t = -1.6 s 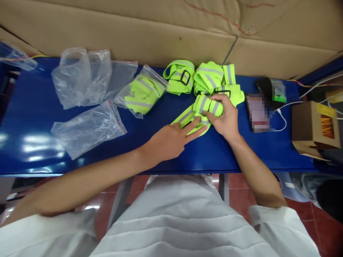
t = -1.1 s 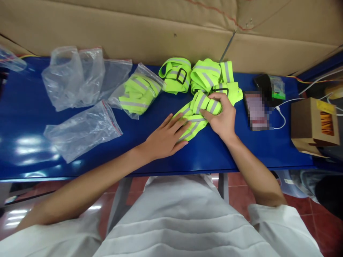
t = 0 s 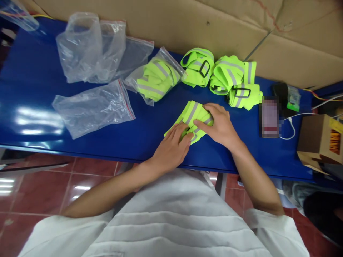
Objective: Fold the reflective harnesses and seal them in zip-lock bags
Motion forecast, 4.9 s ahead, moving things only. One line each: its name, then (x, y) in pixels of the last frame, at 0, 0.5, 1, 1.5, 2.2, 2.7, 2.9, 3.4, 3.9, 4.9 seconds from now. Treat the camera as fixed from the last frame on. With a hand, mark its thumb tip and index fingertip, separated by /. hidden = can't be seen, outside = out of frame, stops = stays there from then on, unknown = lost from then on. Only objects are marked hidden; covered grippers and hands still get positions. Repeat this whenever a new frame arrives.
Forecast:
neon yellow reflective harness: (192, 120) (184, 134) (180, 138) (185, 136) (200, 121) (202, 124) (201, 127) (199, 134) (202, 138) (207, 139)
clear zip-lock bag: (95, 109) (95, 109) (95, 109) (95, 109) (95, 109) (95, 109) (95, 109) (103, 113) (164, 130) (179, 130)
left hand: (189, 142)/(194, 134) (184, 159)/(190, 145) (181, 155)/(189, 154) (185, 140)/(188, 139) (202, 114)/(194, 113) (207, 117)/(195, 120) (198, 100)/(192, 116) (137, 130)/(116, 85) (190, 150)/(198, 113) (202, 150)/(214, 125)
right hand: (195, 122)/(200, 110) (191, 131)/(183, 121) (189, 149)/(181, 138) (184, 145)/(182, 131) (215, 107)/(210, 105) (198, 120)/(198, 114) (199, 120)/(199, 116) (199, 121)/(200, 119) (194, 128)/(196, 125) (205, 128)/(204, 112)

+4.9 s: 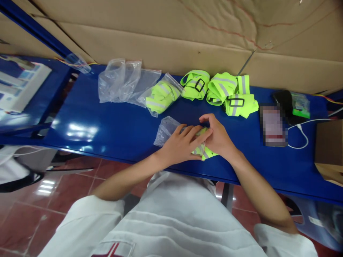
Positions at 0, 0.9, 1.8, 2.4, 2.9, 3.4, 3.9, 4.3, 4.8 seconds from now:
neon yellow reflective harness: (204, 146) (199, 134) (195, 128) (191, 130) (184, 130) (165, 135) (177, 138) (183, 142) (187, 143)
clear zip-lock bag: (178, 138) (170, 131) (171, 126) (162, 126) (159, 126) (162, 137) (175, 136) (183, 138) (187, 139)
left hand: (201, 157)/(209, 132) (198, 146)/(197, 121) (195, 139)/(198, 110) (190, 135)/(197, 115) (189, 135)/(196, 113) (186, 143)/(200, 123) (186, 129)/(200, 113) (191, 127)/(192, 116) (189, 117)/(194, 115)
right hand: (200, 136)/(200, 121) (198, 147)/(193, 133) (201, 139)/(198, 115) (191, 141)/(189, 128) (190, 151)/(182, 128) (179, 163)/(170, 142) (190, 159)/(190, 130) (200, 121)/(204, 122) (209, 122)/(215, 129)

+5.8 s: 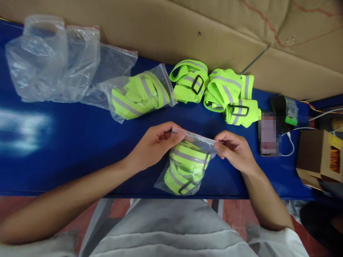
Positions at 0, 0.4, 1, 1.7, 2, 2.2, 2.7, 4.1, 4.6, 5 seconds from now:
neon yellow reflective harness: (185, 167) (187, 170) (191, 177) (192, 183) (191, 184) (191, 183) (189, 188) (141, 75) (132, 62) (113, 59)
clear zip-lock bag: (185, 162) (187, 165) (190, 172) (191, 180) (189, 181) (189, 180) (188, 186) (141, 73) (132, 60) (117, 58)
left hand: (189, 134)/(190, 137) (190, 138)/(190, 141) (195, 146)/(192, 148) (198, 153)/(195, 156) (198, 153)/(198, 157) (193, 150)/(198, 153) (198, 158)/(196, 160) (123, 51)/(129, 43) (127, 80)/(139, 51) (105, 54)/(120, 47)
right hand: (214, 145)/(215, 147) (208, 147)/(211, 149) (203, 152)/(204, 153) (200, 154)/(202, 157) (200, 155)/(201, 156) (200, 155)/(201, 156) (200, 163)/(199, 161) (221, 134)/(211, 132) (217, 137)/(208, 138) (215, 137)/(206, 137)

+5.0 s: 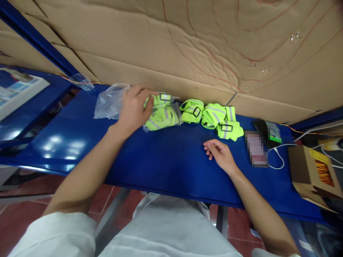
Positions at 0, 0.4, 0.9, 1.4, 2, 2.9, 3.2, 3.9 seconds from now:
neon yellow reflective harness: (192, 111) (193, 110) (191, 124) (197, 153) (191, 146) (190, 157) (190, 158) (186, 156)
left hand: (154, 98)/(158, 96) (192, 127)/(200, 110) (192, 119)/(190, 112) (193, 152)/(196, 142) (186, 130)/(190, 129) (189, 142)/(190, 133) (187, 148)/(192, 135) (188, 136)/(185, 132)
right hand: (207, 142)/(203, 146) (206, 144)/(203, 146) (205, 147)/(204, 138) (210, 159)/(199, 143) (206, 148)/(207, 134) (204, 155)/(202, 145) (201, 157)/(202, 146) (205, 155)/(208, 147)

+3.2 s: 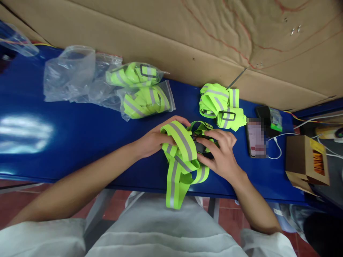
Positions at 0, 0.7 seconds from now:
left hand: (181, 144)/(187, 126) (182, 129)/(178, 123)
right hand: (197, 152)/(199, 140) (202, 149)/(206, 141)

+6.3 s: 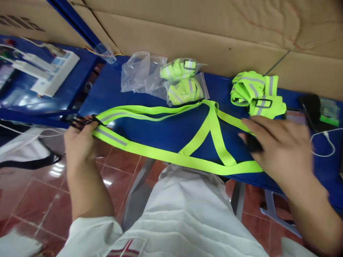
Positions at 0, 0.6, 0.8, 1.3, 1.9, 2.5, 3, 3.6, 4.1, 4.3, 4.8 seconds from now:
neon yellow reflective harness: (198, 136) (193, 137) (188, 136) (191, 137) (197, 139) (202, 139) (205, 141) (211, 162) (210, 159) (209, 160) (205, 153)
left hand: (99, 122)/(93, 118) (86, 136)/(84, 131) (91, 128)/(85, 125) unknown
right hand: (250, 141)/(245, 124) (206, 120)/(204, 115) (231, 118)/(222, 109) unknown

